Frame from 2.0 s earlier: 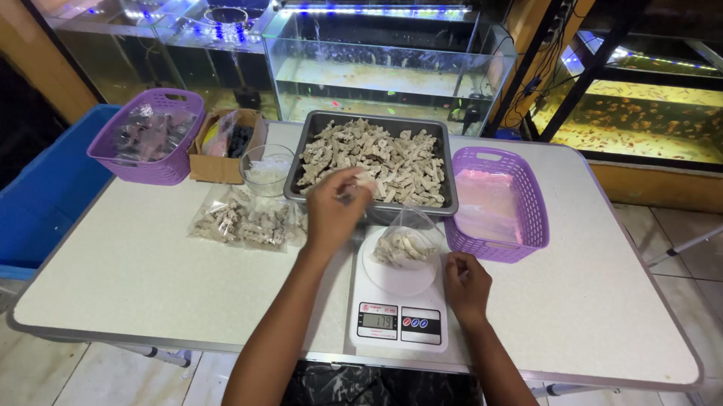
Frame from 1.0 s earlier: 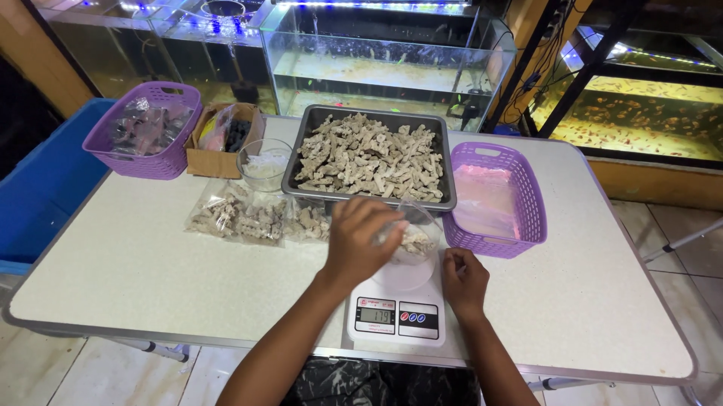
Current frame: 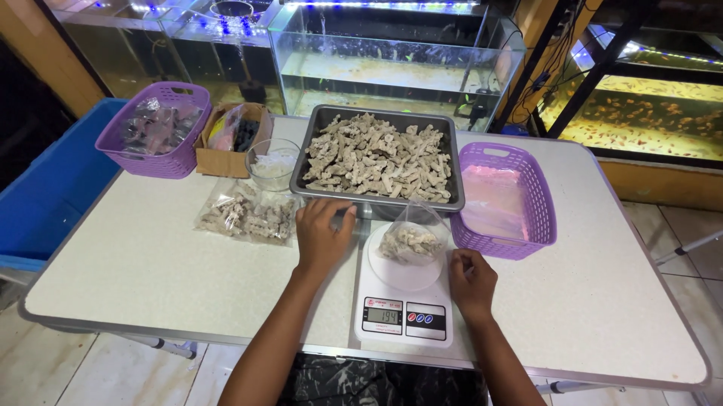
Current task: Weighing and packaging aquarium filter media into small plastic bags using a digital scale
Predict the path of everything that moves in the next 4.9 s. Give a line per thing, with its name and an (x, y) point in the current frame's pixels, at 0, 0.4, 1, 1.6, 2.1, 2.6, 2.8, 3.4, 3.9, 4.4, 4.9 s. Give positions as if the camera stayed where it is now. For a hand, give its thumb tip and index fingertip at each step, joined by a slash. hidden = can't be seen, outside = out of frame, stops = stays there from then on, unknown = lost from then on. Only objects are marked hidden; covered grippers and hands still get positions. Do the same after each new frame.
clear plastic bag filled with filter media: (411, 240) (411, 240) (411, 240) (411, 240) (411, 240) (411, 240) (411, 240) (411, 240) (411, 240) (413, 238) (422, 258)
left hand: (353, 210)/(350, 207) (334, 175)/(333, 174) (334, 180)/(329, 171) (355, 172)/(341, 168) (390, 215)/(387, 203) (415, 241)/(416, 229) (406, 243)/(403, 235) (382, 252)/(378, 238) (424, 291)/(400, 213) (419, 270)/(398, 207) (430, 295)/(424, 245)
right hand: (458, 256)/(455, 254) (459, 257)/(455, 255) (459, 256)/(456, 254) (459, 257)/(456, 255) (458, 257)/(455, 256) (459, 257)/(455, 257) (458, 257)/(456, 256) (458, 258)/(456, 256) (458, 258)/(456, 255) (461, 272)/(455, 248) (447, 303)/(444, 258)

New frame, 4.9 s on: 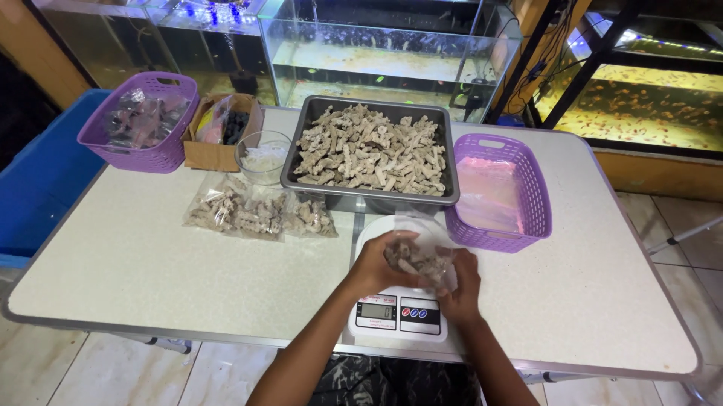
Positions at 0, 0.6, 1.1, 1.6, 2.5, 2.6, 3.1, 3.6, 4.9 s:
clear plastic bag filled with filter media: (417, 254) (402, 286) (379, 276) (372, 270) (190, 228) (176, 223) (164, 193) (175, 184) (171, 204)
left hand: (426, 289)/(419, 239) (405, 322)/(403, 271) (385, 303)/(376, 258) (407, 299)/(329, 233) (216, 249)/(166, 211) (202, 239)/(152, 206) (178, 205)/(153, 180) (193, 188)/(169, 176) (331, 276)/(327, 264)
right hand: (442, 297)/(439, 251) (439, 265)/(427, 275) (379, 312)/(388, 266) (374, 303)/(385, 261) (481, 284)/(492, 268) (483, 287)/(491, 272) (473, 284)/(479, 273) (473, 291)/(477, 280) (486, 366)/(494, 368)

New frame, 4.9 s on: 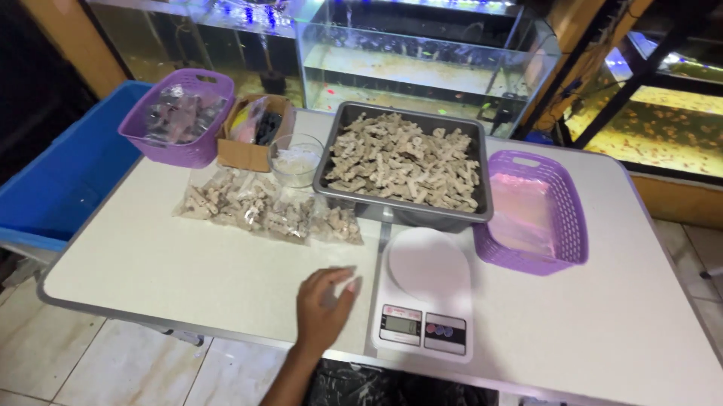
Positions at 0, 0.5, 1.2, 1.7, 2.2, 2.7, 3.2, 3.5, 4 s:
left hand: (354, 285)/(351, 273) (368, 302)/(367, 288) (376, 306)/(372, 288) (382, 294)/(376, 276) (384, 290)/(380, 269) (390, 298)/(385, 270) (390, 306)/(386, 273) stops

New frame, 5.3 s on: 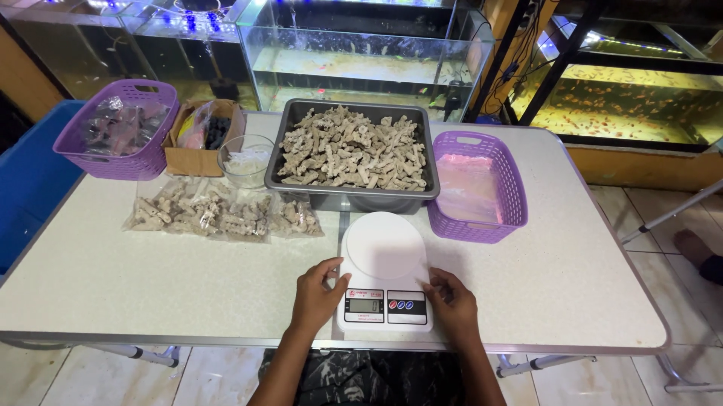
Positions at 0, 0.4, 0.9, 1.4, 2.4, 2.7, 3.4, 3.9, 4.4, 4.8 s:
empty clear plastic bag: hidden hidden hidden (489, 203) (389, 257) (385, 272) (386, 283) (385, 284) (386, 289) (386, 290)
left hand: (348, 277)/(342, 259) (346, 275)/(342, 260) (347, 275)/(342, 261) (346, 275)/(343, 261) (345, 274)/(347, 263) (355, 285)/(359, 281) (360, 291)/(360, 293) (360, 291)/(363, 287) (365, 300)/(358, 300) (362, 292)/(363, 292)
right hand: (425, 286)/(431, 271) (437, 279)/(440, 268) (479, 211)/(496, 196) (483, 218)/(500, 193) (419, 286)/(415, 277) (418, 293)/(416, 279) (414, 294)/(412, 298) (411, 296)/(410, 295) (403, 305)/(409, 304) (406, 301)/(404, 300)

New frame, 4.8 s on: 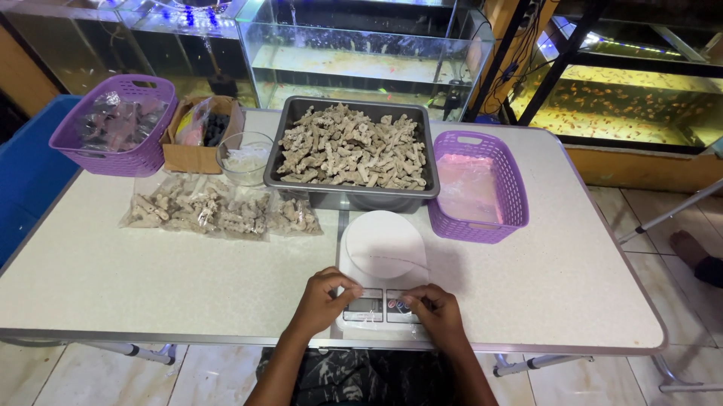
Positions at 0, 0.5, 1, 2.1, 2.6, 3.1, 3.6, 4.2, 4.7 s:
empty clear plastic bag: (385, 289) (385, 285) (385, 285) (384, 286) (385, 286) (384, 287) (389, 264) (389, 262) (386, 259)
left hand: (361, 290)/(362, 290) (364, 297)/(357, 296) (363, 297)/(357, 295) (362, 295)/(358, 296) (362, 295)/(357, 294) (363, 298)/(359, 299) (355, 286)/(356, 281) (359, 292)/(341, 248) (355, 286)/(343, 251)
right hand: (405, 299)/(403, 299) (406, 301)/(410, 293) (408, 296)/(407, 298) (402, 307)/(413, 289) (404, 304)/(421, 271) (391, 302)/(402, 279) (407, 281)/(412, 285) (409, 288)/(406, 285) (410, 291)/(409, 288)

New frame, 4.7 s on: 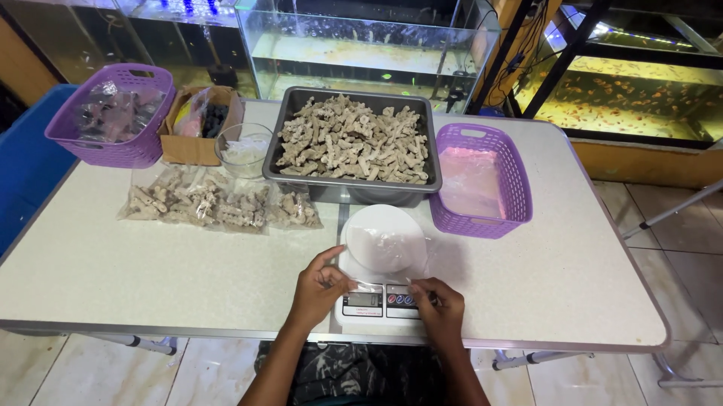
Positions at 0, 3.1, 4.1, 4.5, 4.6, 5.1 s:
empty clear plastic bag: (387, 255) (387, 248) (399, 239) (392, 240) stops
left hand: (356, 283)/(344, 247) (398, 315)/(399, 302) (396, 296)/(380, 205) (390, 282)/(377, 202) (391, 282)/(379, 200) (393, 282)/(383, 200)
right hand: (412, 288)/(410, 285) (420, 277)/(419, 278) (411, 252)/(412, 255) (410, 242)/(405, 242) (407, 241)/(403, 244) (408, 245)/(387, 235)

